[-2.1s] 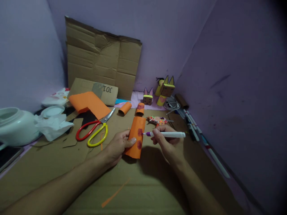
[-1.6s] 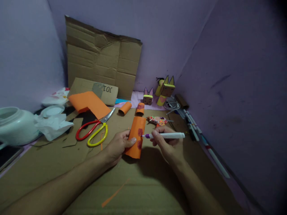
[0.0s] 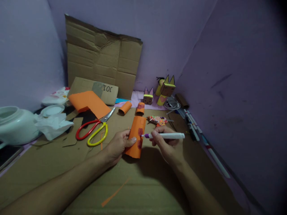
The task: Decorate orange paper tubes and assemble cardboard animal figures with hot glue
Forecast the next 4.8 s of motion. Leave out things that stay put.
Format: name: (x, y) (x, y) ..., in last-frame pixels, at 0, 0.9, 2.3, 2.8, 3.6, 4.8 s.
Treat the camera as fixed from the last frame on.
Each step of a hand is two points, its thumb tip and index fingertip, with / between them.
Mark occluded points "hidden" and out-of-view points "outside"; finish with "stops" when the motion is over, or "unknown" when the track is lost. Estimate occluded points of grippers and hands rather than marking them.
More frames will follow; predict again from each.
large orange paper tube with purple spots: (136, 137) (137, 137) (138, 138) (138, 138) (135, 148) (134, 148)
white marker with purple tip: (165, 136) (170, 134) (168, 135) (169, 135) (173, 134) (167, 135)
right hand: (152, 131)/(152, 137) (158, 128)/(155, 132) (156, 130)/(153, 134) (157, 129)/(153, 134) (162, 127)/(156, 130) (156, 129)/(153, 135)

